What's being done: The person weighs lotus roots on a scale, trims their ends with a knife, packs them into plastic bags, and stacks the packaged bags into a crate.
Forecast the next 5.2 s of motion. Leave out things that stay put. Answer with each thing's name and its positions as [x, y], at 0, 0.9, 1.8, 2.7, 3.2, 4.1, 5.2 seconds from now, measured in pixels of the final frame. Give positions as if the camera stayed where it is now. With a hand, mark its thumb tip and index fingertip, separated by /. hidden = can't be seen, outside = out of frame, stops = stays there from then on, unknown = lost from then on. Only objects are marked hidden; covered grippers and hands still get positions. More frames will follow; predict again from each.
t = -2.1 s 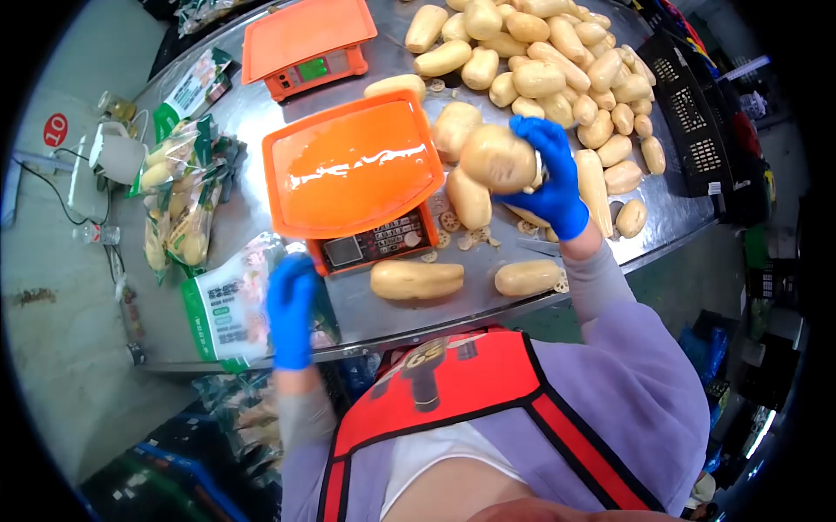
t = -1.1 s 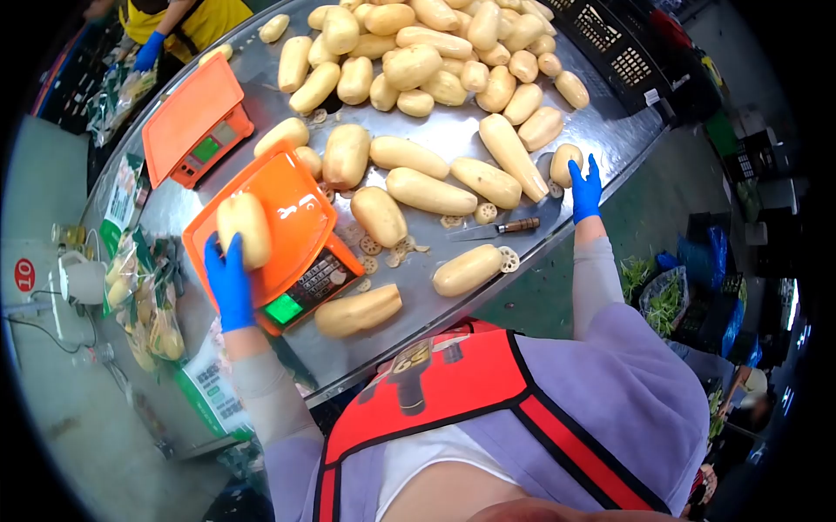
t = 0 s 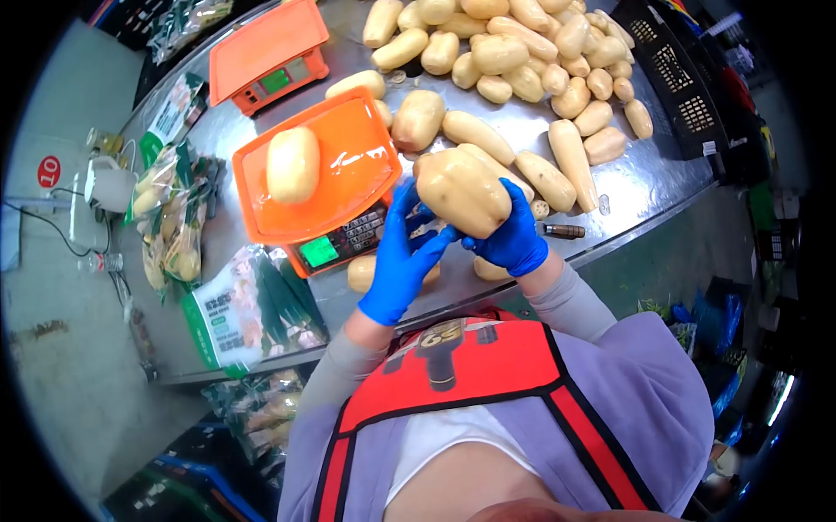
large plump lotus root: [293, 164] [293, 164] [293, 164] [293, 164] [293, 164] [266, 175] [273, 313]
short speckled lotus root: [462, 192] [464, 235] stops
thick oval lotus root: [499, 54] [499, 54] [504, 104] [508, 127] stops
small rounded lotus root: [466, 70] [466, 70] [466, 70] [478, 57] [336, 144] [330, 138] [330, 138]
green and clear printed plastic bag: [252, 311] [252, 311] [252, 311] [252, 311] [252, 311] [242, 316] [233, 315]
left hand: [448, 233]/[417, 183] [326, 250]/[328, 237] [266, 323]/[250, 318] [265, 325]/[248, 320] [265, 324]/[249, 320] [274, 321]/[266, 316] [266, 321]/[269, 317]
right hand: [498, 182]/[457, 186] [506, 202]/[488, 188] [508, 127]/[503, 79] [458, 70]/[475, 40] [329, 174]/[322, 119] [265, 198]/[254, 147] [274, 311]/[272, 295]

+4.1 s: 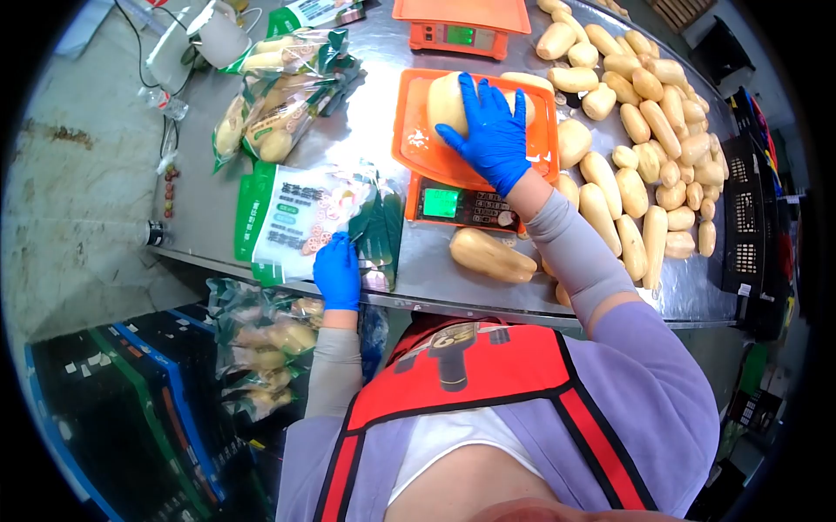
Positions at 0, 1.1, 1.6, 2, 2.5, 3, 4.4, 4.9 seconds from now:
large plump lotus root: [451, 107] [368, 237] [378, 214] [345, 212] [325, 203] [312, 203] [288, 213] [288, 213]
small rounded lotus root: [517, 110] [517, 110] [517, 110] [517, 110] [517, 110] [517, 110] [507, 115] [459, 192]
left hand: [351, 245]/[344, 236] [341, 242]/[343, 240] [358, 240]/[354, 239] [412, 258]/[407, 253] [339, 248]/[349, 254] [340, 250]/[347, 257] [353, 253]/[359, 256] [355, 252]/[359, 257]
right hand: [444, 125]/[466, 77] [381, 235]/[374, 219] [378, 215]/[378, 193] [372, 211]/[360, 214] [343, 194]/[328, 189] [328, 226]/[323, 217] [493, 130]/[526, 93] [468, 206]/[456, 180]

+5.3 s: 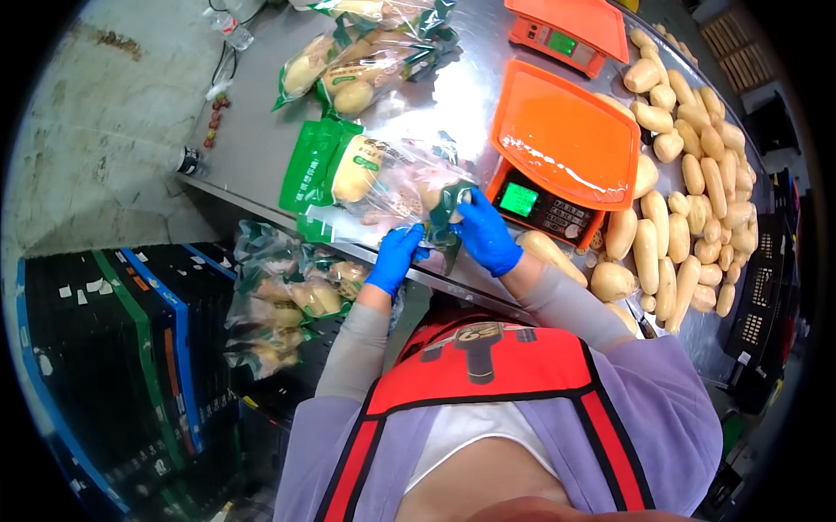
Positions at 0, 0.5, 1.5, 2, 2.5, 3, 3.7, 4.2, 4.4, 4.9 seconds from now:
small rounded lotus root: [448, 202] [395, 180] hidden hidden hidden hidden hidden hidden hidden hidden
green and clear printed plastic bag: [385, 187] [381, 178] [331, 297] [333, 306] [333, 310] [333, 310] [333, 310] hidden hidden hidden
small round green fruit: [209, 144] [209, 144] [209, 144] [209, 144] [209, 144] [211, 136] [240, 103] [434, 157] [518, 199] [624, 246]
left hand: [418, 226]/[428, 233] [417, 221]/[429, 220] [298, 301]/[307, 300] [288, 290]/[310, 293] [211, 175]/[205, 174] [214, 136]/[205, 130] [250, 105]/[240, 96] [438, 170]/[425, 129] [517, 217]/[512, 179] [605, 257]/[608, 213]
right hand: [461, 203]/[453, 191] [422, 208]/[421, 197] [359, 257]/[352, 244] [376, 268]/[367, 251] [414, 246]/[423, 246] [415, 245]/[424, 247] [414, 238]/[423, 239] [455, 172]/[458, 144] [542, 215]/[540, 198] [650, 274]/[649, 258]

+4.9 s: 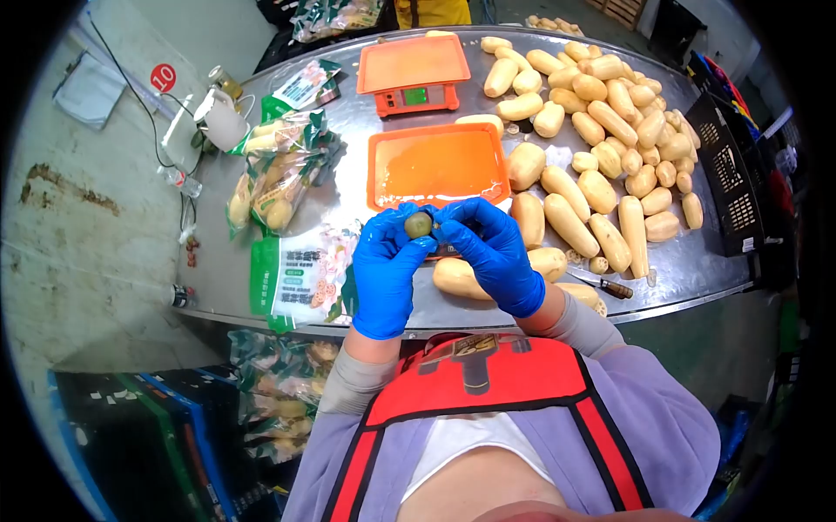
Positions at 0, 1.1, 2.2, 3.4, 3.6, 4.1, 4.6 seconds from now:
small round green fruit: [418, 226] [465, 210] [467, 217] [480, 218] [476, 216] [474, 208] [474, 206]
left hand: [427, 243]/[407, 212] [453, 233]/[455, 204] [458, 231]/[454, 206] [460, 228]/[459, 206] [448, 222]/[454, 206] [447, 212]/[458, 199] [446, 209]/[456, 201]
right hand: [451, 232]/[444, 221] [473, 225]/[467, 216] [481, 223]/[479, 218] [492, 226]/[490, 219] [491, 224]/[488, 217] [492, 207]/[495, 203] [484, 212]/[482, 204]

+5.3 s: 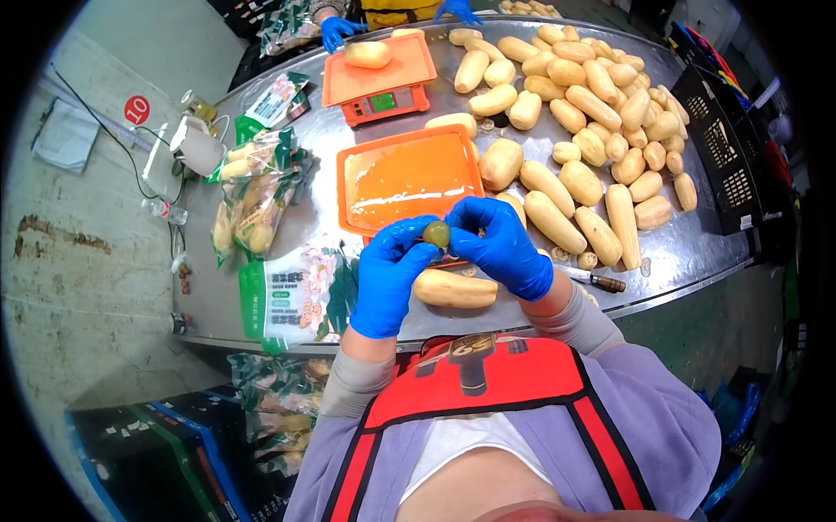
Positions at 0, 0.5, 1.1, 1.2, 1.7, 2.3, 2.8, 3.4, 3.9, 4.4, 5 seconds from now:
small round green fruit: [436, 236] [435, 234] [504, 510] [505, 512] hidden hidden hidden hidden [515, 474] hidden hidden
left hand: [427, 247]/[425, 222] [414, 237]/[431, 224] [431, 503]/[504, 491] [434, 511]/[498, 501] [458, 499]/[515, 483] [469, 498]/[518, 483] [459, 498]/[498, 490] [488, 476]/[528, 460] [482, 407]/[511, 387] [425, 205]/[416, 169] [489, 214]/[485, 196]
right hand: [444, 239]/[445, 231] [455, 235]/[455, 229] [563, 472]/[534, 460] [561, 474]/[533, 465] [572, 471]/[545, 471] [579, 455]/[552, 459] [643, 411]/[633, 404] [559, 448]/[545, 452] [531, 416]/[530, 400] [491, 189]/[487, 180] [658, 349]/[655, 348]

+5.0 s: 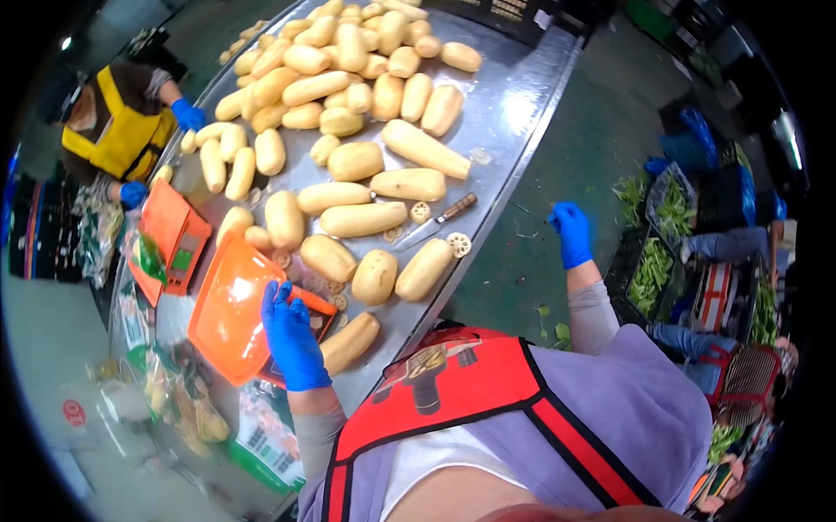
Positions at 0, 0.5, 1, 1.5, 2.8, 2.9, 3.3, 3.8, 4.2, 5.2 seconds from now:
long thick lotus root: [351, 46] [351, 46] [351, 46] [351, 46] [351, 46] [351, 46] [351, 46] [351, 46] [306, 53] [193, 273]
left hand: [281, 299]/[272, 283] [290, 293]/[285, 277] [249, 352]/[235, 340] [289, 431]/[270, 433] stops
right hand: [558, 207]/[555, 209] [530, 239]/[526, 232] [515, 238]/[514, 239] [526, 166]/[522, 168] [473, 137]/[471, 132] [428, 121]/[432, 118] [318, 72]/[326, 49] [300, 68]/[308, 41] [305, 71]/[311, 40] [223, 283]/[191, 241]

